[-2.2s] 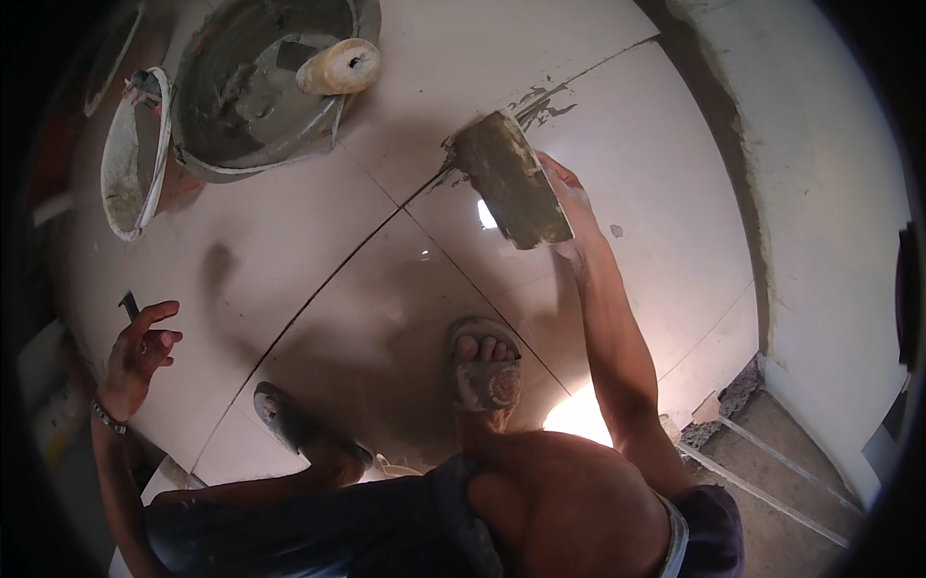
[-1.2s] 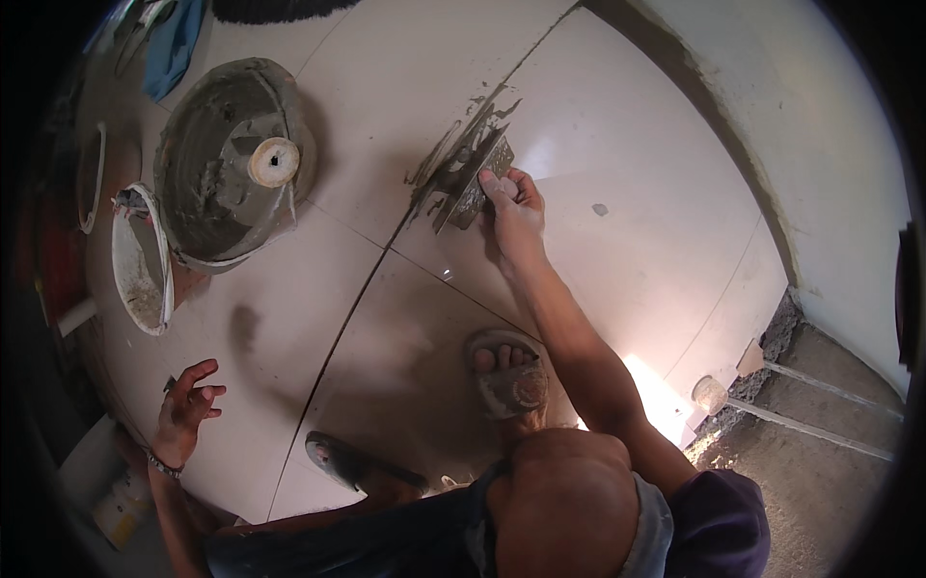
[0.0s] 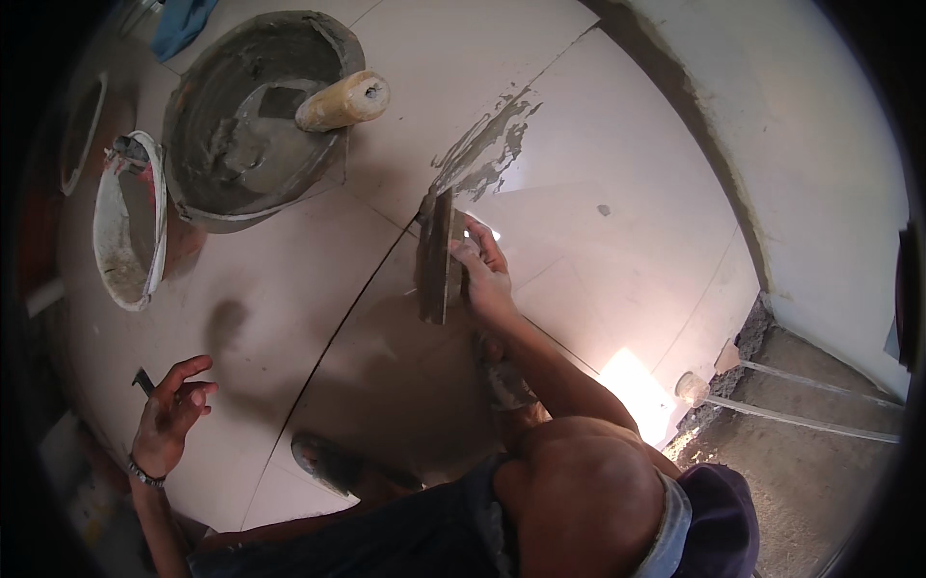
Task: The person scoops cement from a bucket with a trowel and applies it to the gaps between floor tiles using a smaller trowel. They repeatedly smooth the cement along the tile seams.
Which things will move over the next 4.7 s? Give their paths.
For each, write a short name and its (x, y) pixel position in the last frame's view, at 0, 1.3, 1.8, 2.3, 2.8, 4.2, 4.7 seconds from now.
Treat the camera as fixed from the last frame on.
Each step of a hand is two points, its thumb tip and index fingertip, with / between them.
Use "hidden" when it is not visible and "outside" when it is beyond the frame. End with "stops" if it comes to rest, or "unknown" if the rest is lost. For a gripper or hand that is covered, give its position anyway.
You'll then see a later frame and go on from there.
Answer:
rectangular flat finishing trowel: (437, 256) (525, 116) (547, 117) (542, 117) (529, 122) (476, 186) (458, 254)
left hand: (201, 391)/(204, 364) (207, 352)/(206, 331) (204, 346)/(203, 331) (205, 355)/(200, 336) (203, 367)/(204, 342) (190, 393)/(200, 359) (196, 355)/(200, 333)
right hand: (454, 241)/(460, 213) (542, 100)/(547, 87) (565, 109)/(572, 102) (556, 104)/(561, 95) (545, 108)/(553, 95) (496, 184)/(507, 171) (467, 226)/(480, 199)

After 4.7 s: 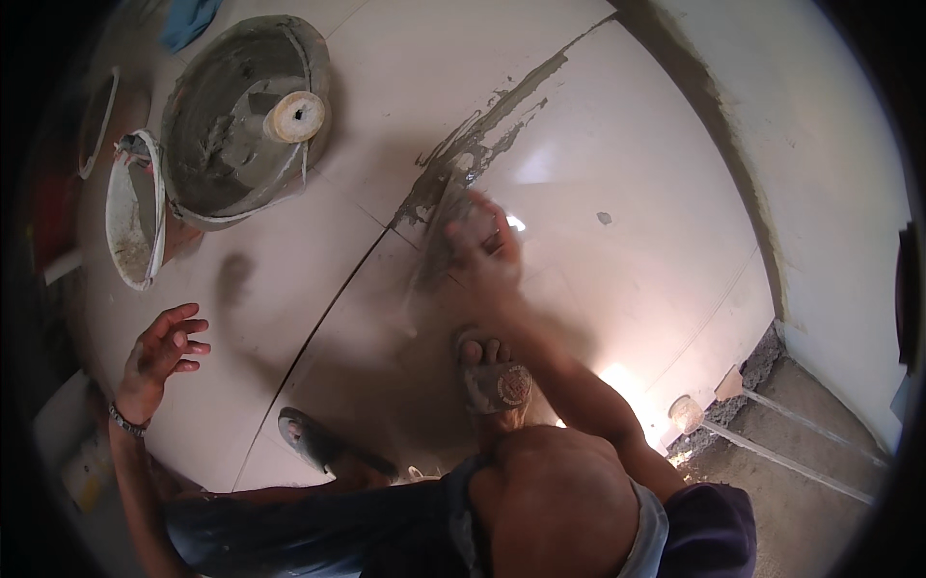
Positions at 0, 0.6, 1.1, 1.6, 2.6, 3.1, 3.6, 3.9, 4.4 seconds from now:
rectangular flat finishing trowel: (440, 253) (391, 274) (511, 247) (553, 205) (238, 47) (221, 75) (207, 42) (173, 94) (210, 18)
wooden-handled masonry trowel: (287, 114) (287, 114) (287, 114) (237, 163) (154, 221) (123, 246) (119, 251) (125, 248) (136, 234)
left hand: (183, 332)/(194, 310) (174, 355)/(187, 332) (219, 156)/(231, 149) (246, 142)/(256, 154) (176, 289)/(189, 240) (154, 315)/(169, 245) (147, 323)/(165, 256) (150, 319)/(173, 251) (164, 311)/(184, 245)
right hand: (449, 226)/(469, 198) (398, 261)/(415, 227) (530, 244)/(502, 231) (578, 208)/(552, 192) (248, 54)/outside (220, 93)/(210, 45) (213, 68)/(204, 18) (185, 115)/(171, 67) (217, 21)/outside

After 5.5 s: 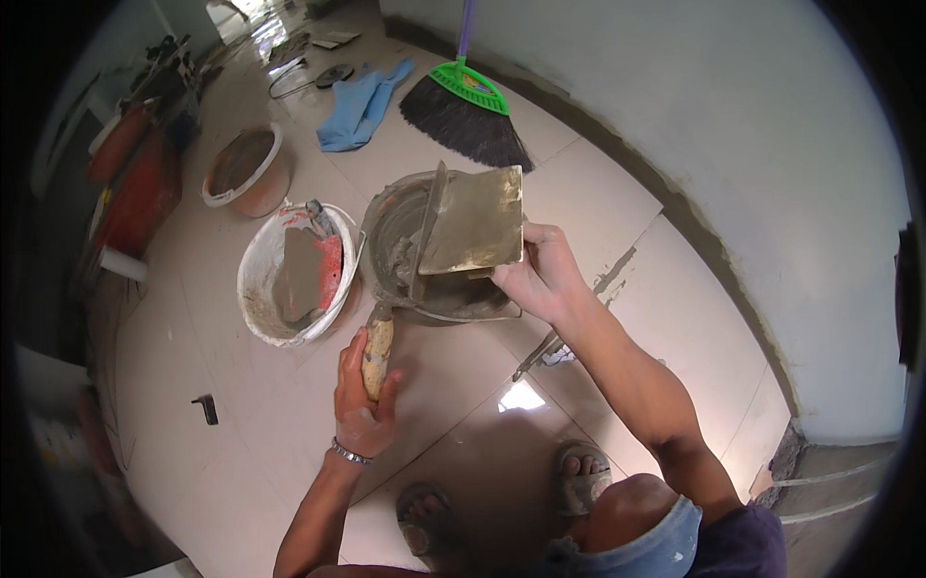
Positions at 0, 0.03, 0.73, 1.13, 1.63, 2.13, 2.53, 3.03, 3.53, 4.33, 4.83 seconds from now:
rectangular flat finishing trowel: (475, 221) (480, 218) (633, 279) (637, 263) (642, 263) (604, 291) (611, 317) (621, 272) (635, 270) (612, 285) (589, 316)
wooden-handled masonry trowel: (398, 293) (397, 297) (395, 287) (416, 272) (409, 276) (402, 276) (414, 272) stops
left hand: (392, 373)/(362, 331) (388, 373)/(362, 332) (342, 336)/(353, 291) (381, 302)/(372, 274) (380, 291)/(363, 273) (373, 282)/(356, 272) (376, 281)/(353, 253) (372, 293)/(343, 254) (368, 295)/(343, 256) (364, 289)/(341, 254) (370, 287)/(344, 255)
right hand: (506, 222)/(475, 210) (510, 220)/(478, 206) (650, 280)/(628, 267) (651, 258)/(646, 251) (654, 251)/(651, 245) (613, 283)/(618, 277) (626, 312)/(626, 310) (636, 265)/(631, 266) (651, 261)/(647, 264) (626, 274)/(628, 278) (609, 308)/(611, 309)

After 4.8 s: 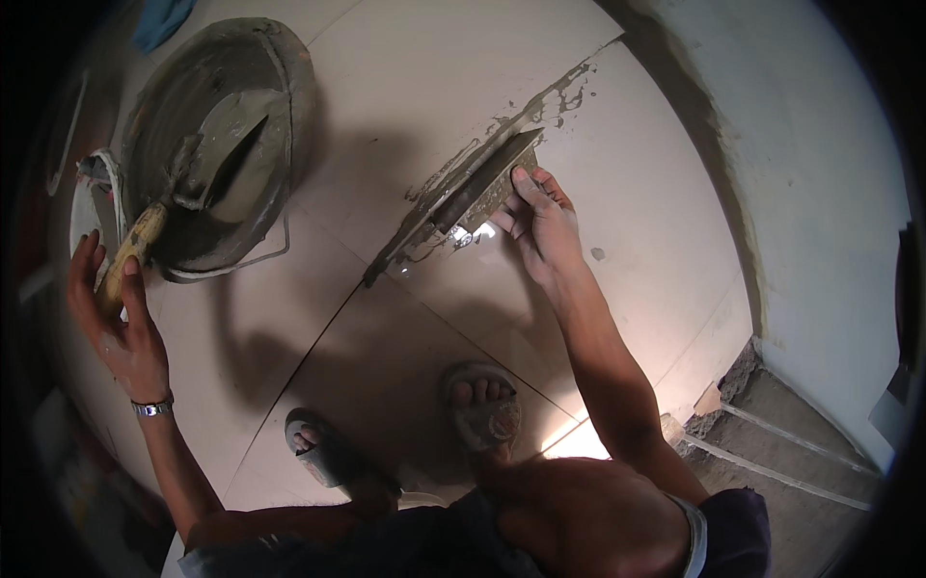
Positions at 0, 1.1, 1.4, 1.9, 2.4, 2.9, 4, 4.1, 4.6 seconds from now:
rectangular flat finishing trowel: (489, 181) (437, 221) (431, 226) (419, 254) (425, 268) (551, 220) (588, 98) (575, 106) (482, 204)
wooden-handled masonry trowel: (176, 199) (174, 207) (169, 212) (166, 220) (146, 250) (173, 200) (178, 195) (179, 194) (168, 208)
left hand: (122, 259)/(91, 234) (133, 256)/(109, 227) (134, 255)/(109, 223) (150, 271)/(109, 233) (155, 278)/(107, 255) (157, 294)/(94, 257) (161, 289)/(109, 254) stops
right hand: (520, 171)/(527, 170) (470, 212)/(480, 207) (468, 211)/(483, 203) (446, 249)/(459, 237) (452, 260)/(464, 244) (568, 211)/(539, 198) (596, 94)/(583, 78) (583, 102)/(571, 86) (493, 192)/(486, 177)

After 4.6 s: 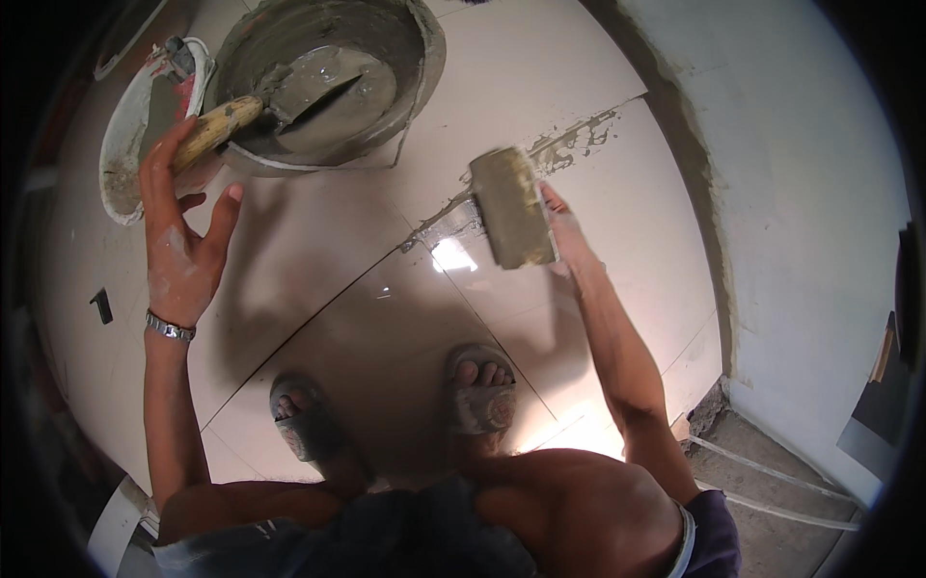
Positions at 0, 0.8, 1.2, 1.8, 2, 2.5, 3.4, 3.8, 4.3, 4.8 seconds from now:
rectangular flat finishing trowel: (512, 207) (534, 93) (383, 44) outside (430, 95) (574, 93) (526, 177) (610, 210) (596, 228) (593, 227)
wooden-handled masonry trowel: (271, 104) (240, 125) (221, 117) (237, 115) (253, 111) (261, 109) (216, 62) (290, 47) (311, 92) (276, 72)
left hand: (229, 181)/(191, 117) (222, 156)/(212, 122) (229, 145)/(221, 125) (221, 132)/(220, 106) (200, 147)/(198, 124) (233, 130)/(218, 141) (176, 70)/(152, 54) (257, 75)/(250, 29) (295, 114)/(278, 86) (223, 82)/(212, 79)
right hand: (524, 198)/(520, 185) (568, 85)/(548, 52) (421, 41)/(380, 23) (454, 10)/outside (455, 94)/(419, 62) (614, 103)/(572, 67) (567, 194)/(550, 145) (624, 228)/(626, 186) (608, 244)/(613, 200) (602, 242)/(604, 203)

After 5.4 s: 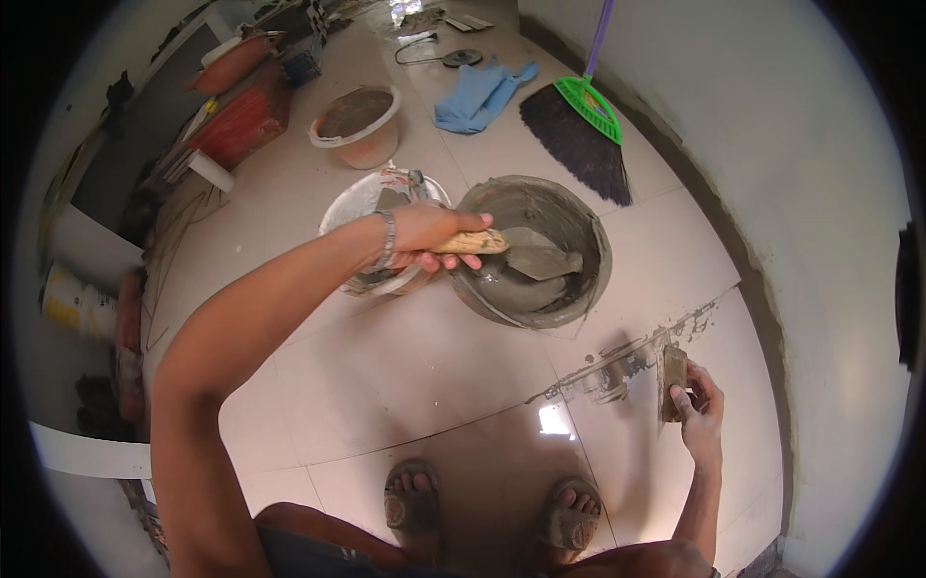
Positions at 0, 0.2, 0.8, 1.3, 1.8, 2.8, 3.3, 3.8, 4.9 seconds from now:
rectangular flat finishing trowel: (671, 383) (659, 383) (589, 245) (598, 245) (617, 254) (710, 352) (706, 309) stops
wooden-handled masonry trowel: (506, 250) (505, 250) (467, 243) (477, 267) (469, 260) (444, 245) (449, 249) (452, 253) (461, 255)
left hand: (492, 230)/(485, 249) (479, 242)/(478, 255) (427, 309)/(428, 279) (440, 340)/(437, 303) (399, 303)/(420, 283) (395, 284)/(399, 260) (408, 273)/(401, 251) (413, 245)/(400, 240) (423, 243)/(417, 226)
right hand: (673, 387)/(680, 362) (662, 389)/(669, 363) (610, 257)/(590, 242) (616, 256)/(589, 235) (632, 261)/(614, 239) (715, 361)/(710, 346) (717, 308)/(711, 307) (726, 311)/(720, 307) (722, 311)/(722, 307)

